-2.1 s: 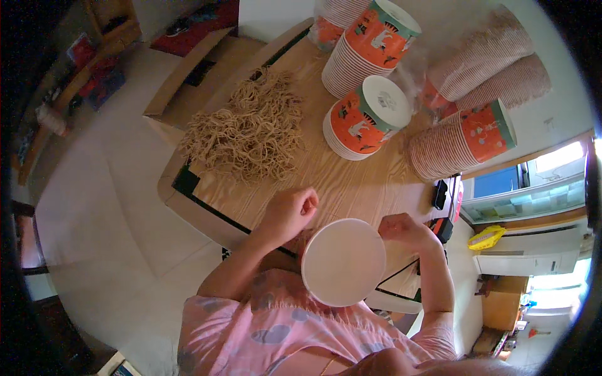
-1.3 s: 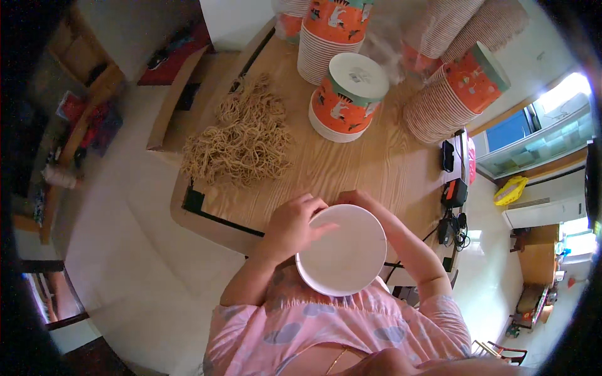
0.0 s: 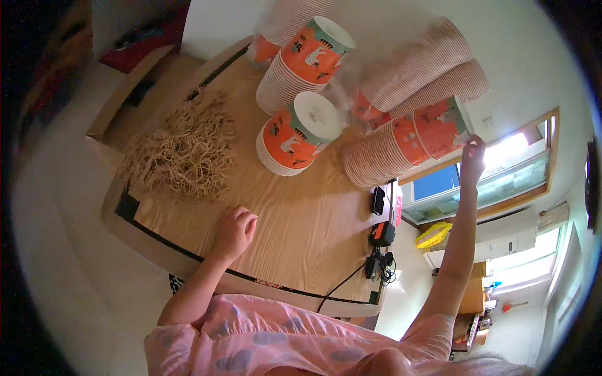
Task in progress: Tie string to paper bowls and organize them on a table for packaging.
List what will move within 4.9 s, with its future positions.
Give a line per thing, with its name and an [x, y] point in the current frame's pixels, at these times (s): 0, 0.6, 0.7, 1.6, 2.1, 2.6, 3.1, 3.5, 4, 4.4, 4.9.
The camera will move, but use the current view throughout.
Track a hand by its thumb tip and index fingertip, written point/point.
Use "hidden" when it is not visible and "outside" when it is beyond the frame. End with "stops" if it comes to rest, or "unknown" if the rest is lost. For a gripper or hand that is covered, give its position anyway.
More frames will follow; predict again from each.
orange and green paper bucket: [442, 128] [427, 131] [426, 130] [424, 133] [418, 130] [423, 133] stops
left hand: [254, 221]/[253, 220] [253, 222]/[252, 219] [253, 222]/[252, 219] [253, 217]/[252, 216] [252, 215]/[250, 215] [252, 210]/[250, 210] [240, 210]/[238, 209] [238, 211]/[237, 211] [232, 204]/[230, 204] [249, 205]/[249, 194] [273, 193]/[278, 176]
right hand: [469, 144]/[472, 136] [455, 147]/[457, 138] [454, 147]/[457, 138] [438, 159]/[454, 140] [443, 131]/[445, 126] [446, 157]/[460, 142] [407, 320]/[408, 320] [333, 341]/[336, 342] [350, 342]/[351, 344] [390, 329]/[393, 329] [353, 162]/[359, 147]

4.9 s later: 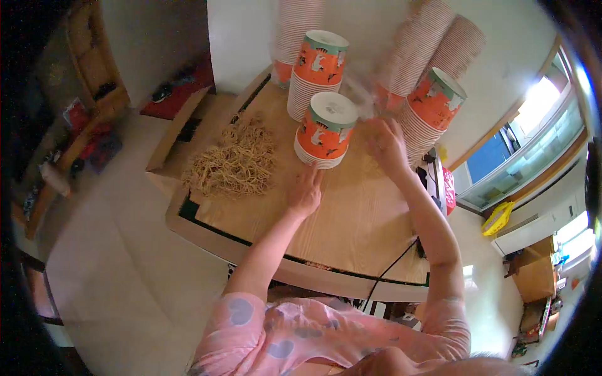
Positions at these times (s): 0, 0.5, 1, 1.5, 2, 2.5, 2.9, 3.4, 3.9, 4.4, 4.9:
orange and green paper bucket: [326, 125] [325, 127] [327, 125] [330, 125] [340, 92] [377, 100] [343, 165] [340, 225] [334, 212] [325, 220] [334, 217]
left hand: [319, 187]/[320, 171] [322, 186]/[322, 172] [324, 186]/[323, 177] [324, 190]/[324, 179] [323, 191]/[323, 178] [321, 192]/[322, 179] [325, 193]/[323, 175] [299, 207]/[307, 197] [311, 214]/[313, 201] [315, 218]/[314, 208] [324, 233]/[328, 219]
right hand: [375, 138]/[376, 123] [340, 123]/[342, 123] [341, 126]/[342, 126] [341, 121]/[342, 120] [360, 79]/[360, 75] [429, 127]/[420, 116] [387, 189]/[382, 181] [378, 239]/[376, 231] [368, 226]/[372, 215] [354, 234]/[356, 223] [346, 240]/[346, 231]

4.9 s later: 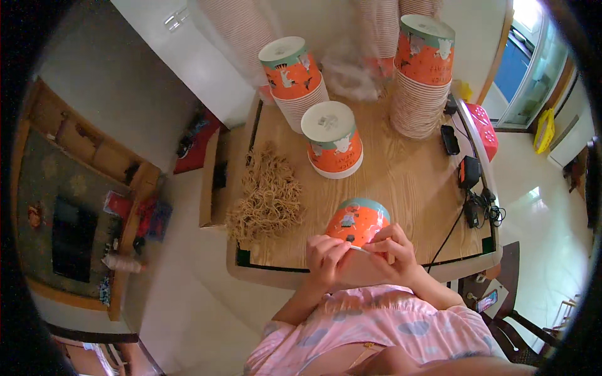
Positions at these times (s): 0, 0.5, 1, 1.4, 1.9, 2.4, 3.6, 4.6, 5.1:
orange and green paper bucket: [357, 235] [358, 227] [348, 227] [348, 229] [346, 229] [351, 235] [360, 224] stops
piece of tan string: hidden hidden hidden hidden hidden hidden hidden [218, 173] [168, 150]
left hand: [352, 253]/[348, 244] [353, 246]/[349, 238] [354, 249]/[352, 243] [353, 249]/[352, 242] [352, 249]/[352, 241] [325, 212]/[320, 210] [294, 226]/[291, 224] [164, 159]/[170, 151] [81, 110]/[86, 96]
right hand: [373, 255]/[369, 248] [371, 249]/[370, 239] [367, 246]/[365, 237] [366, 241]/[366, 235] [369, 239]/[371, 236] [385, 259]/[384, 255] [386, 251]/[386, 245] stops

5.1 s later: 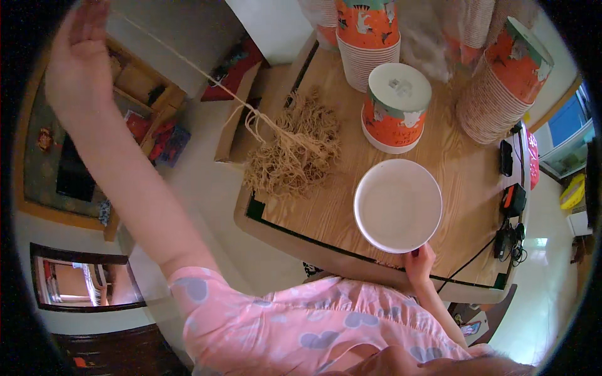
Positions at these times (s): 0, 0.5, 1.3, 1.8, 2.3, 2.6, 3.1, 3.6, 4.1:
orange and green paper bucket: [397, 206] [398, 202] [418, 208] [416, 207] [399, 218] [401, 217] [381, 238] stops
piece of tan string: [193, 66] [283, 134] [359, 198] [351, 256] [336, 231] [343, 221] [362, 215] [375, 230] [375, 231]
right hand: [409, 246]/[413, 239] [447, 214]/[444, 211] [455, 206]/[461, 187] [454, 203]/[459, 185] [435, 233]/[446, 210] [422, 266]/[427, 248] [419, 244]/[430, 230] [400, 243]/[405, 232] [398, 247]/[406, 239]

